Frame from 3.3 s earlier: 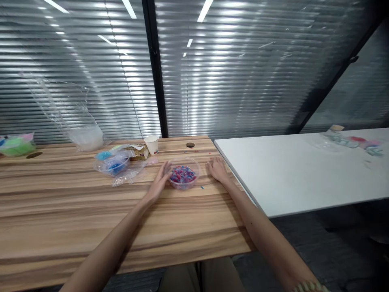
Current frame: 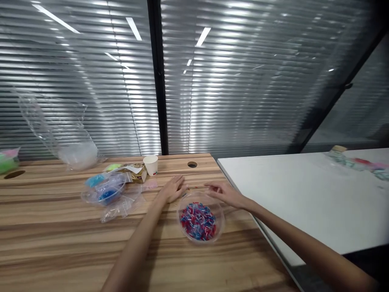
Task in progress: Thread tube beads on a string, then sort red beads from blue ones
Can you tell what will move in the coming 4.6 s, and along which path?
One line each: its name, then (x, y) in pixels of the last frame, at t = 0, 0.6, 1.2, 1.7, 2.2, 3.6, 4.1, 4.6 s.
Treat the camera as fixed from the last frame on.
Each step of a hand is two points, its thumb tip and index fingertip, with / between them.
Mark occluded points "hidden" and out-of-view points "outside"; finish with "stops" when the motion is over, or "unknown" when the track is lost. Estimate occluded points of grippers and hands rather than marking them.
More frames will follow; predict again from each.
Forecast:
clear plastic bowl: (200, 217) outside outside outside (262, 283) (207, 211) (191, 197) (192, 199)
red and blue tube beads: (198, 221) outside outside outside (252, 279) (205, 214) (190, 196) (193, 204)
left hand: (187, 186)/(185, 178) (191, 199)/(185, 183) (230, 219)/(232, 212) outside (184, 212)/(191, 209) (165, 206)/(167, 195) (162, 207)/(161, 193) (163, 195)/(157, 183)
right hand: (206, 190)/(202, 186) (292, 283)/(267, 262) outside outside (268, 249)/(252, 230) (225, 203)/(218, 195) (207, 189)/(202, 180) (206, 194)/(200, 182)

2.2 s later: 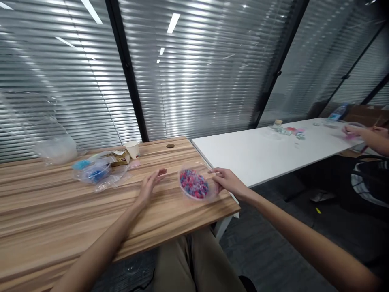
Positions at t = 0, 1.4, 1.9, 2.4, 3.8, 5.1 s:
clear plastic bowl: (198, 183) (178, 165) (167, 161) (165, 164) (162, 165) (188, 155)
red and blue tube beads: (194, 184) (177, 167) (167, 162) (166, 167) (167, 178) (172, 179)
left hand: (159, 171)/(166, 171) (148, 178)/(149, 171) (146, 179)/(144, 171) (146, 172)/(141, 165) (155, 187)/(153, 173) (174, 183)/(176, 174)
right hand: (213, 180)/(207, 175) (191, 164)/(187, 162) (180, 160)/(176, 154) (179, 163)/(174, 155) (177, 166)/(167, 163) (196, 152)/(202, 148)

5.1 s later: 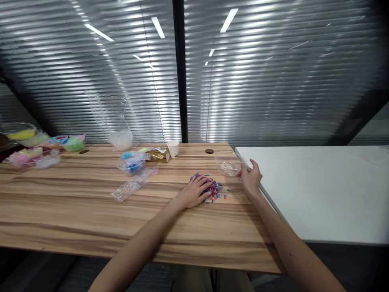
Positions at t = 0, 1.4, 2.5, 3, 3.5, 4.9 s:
clear plastic bowl: (230, 165) (230, 164) (230, 163) (230, 163) (230, 163) (218, 161)
clear plastic bowl: (132, 163) (132, 163) (127, 160) (125, 152) (122, 144) (194, 161)
bag of dark blue beads: (132, 167) (132, 167) (121, 165) hidden hidden (104, 180)
bag of light blue beads: (126, 156) (126, 156) (119, 160) (121, 162) stops
bag of purple beads: hidden hidden (131, 159) (135, 161) (139, 164) (139, 164)
left hand: (210, 193)/(214, 183) (186, 168)/(187, 159) (121, 163)/(120, 163) unknown
right hand: (242, 163)/(250, 160) (228, 170)/(222, 166) (225, 171)/(219, 167) (225, 171)/(219, 168) (224, 171)/(219, 168) (225, 163)/(217, 161)

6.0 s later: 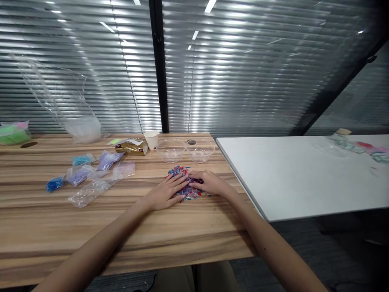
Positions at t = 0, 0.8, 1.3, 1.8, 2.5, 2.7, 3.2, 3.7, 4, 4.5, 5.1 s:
red and blue tube beads: (186, 183) (188, 189) (188, 190) (187, 190) (188, 192) (187, 192) (187, 193) (189, 194) (189, 193) (192, 193) (192, 192)
left hand: (184, 198)/(192, 183) (192, 213)/(199, 193) (189, 209)/(195, 190) (187, 211)/(195, 194) (181, 188)/(187, 181) (164, 171)/(165, 174) (173, 180)/(176, 169) (179, 194)/(184, 181) (181, 195)/(186, 180) (186, 204)/(190, 188) (160, 198)/(172, 185)
right hand: (191, 184)/(185, 179) (188, 181)/(181, 172) (190, 183)/(184, 172) (188, 184)/(184, 173) (190, 181)/(188, 170) (191, 175)/(188, 167) (183, 187)/(180, 173) (186, 187)/(184, 172) (189, 177)/(187, 168) (182, 186)/(177, 176) (180, 198)/(176, 179)

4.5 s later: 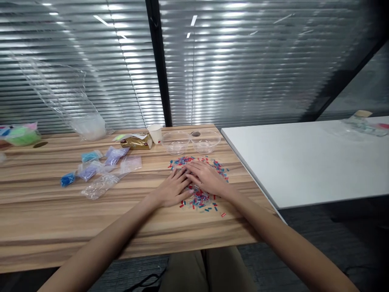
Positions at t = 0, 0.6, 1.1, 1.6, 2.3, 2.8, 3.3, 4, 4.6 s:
left hand: (194, 194)/(196, 179) (168, 188)/(178, 176) (168, 196)/(178, 182) (160, 185)/(161, 166) (156, 171)/(163, 168) (164, 178)/(167, 174) (178, 179)/(178, 179) (171, 176)/(176, 174) (170, 175)/(173, 175)
right hand: (188, 176)/(183, 168) (187, 188)/(182, 170) (190, 179)/(184, 167) (186, 181)/(180, 171) (187, 181)/(181, 175) (185, 182)/(178, 178) (185, 182)/(177, 178) (187, 180)/(179, 176) (181, 190)/(176, 190)

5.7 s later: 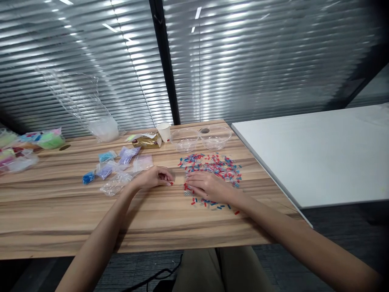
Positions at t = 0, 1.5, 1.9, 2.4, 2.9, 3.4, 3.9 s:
left hand: (172, 184)/(173, 183) (182, 183)/(185, 183) (179, 177)/(182, 176) (179, 177)/(181, 175) (183, 175)/(184, 171) stops
right hand: (191, 187)/(186, 188) (192, 184)/(188, 185) (192, 185)/(189, 187) (191, 184)/(187, 183) (189, 185)/(187, 179) (189, 184)/(186, 174) (191, 179)/(187, 172)

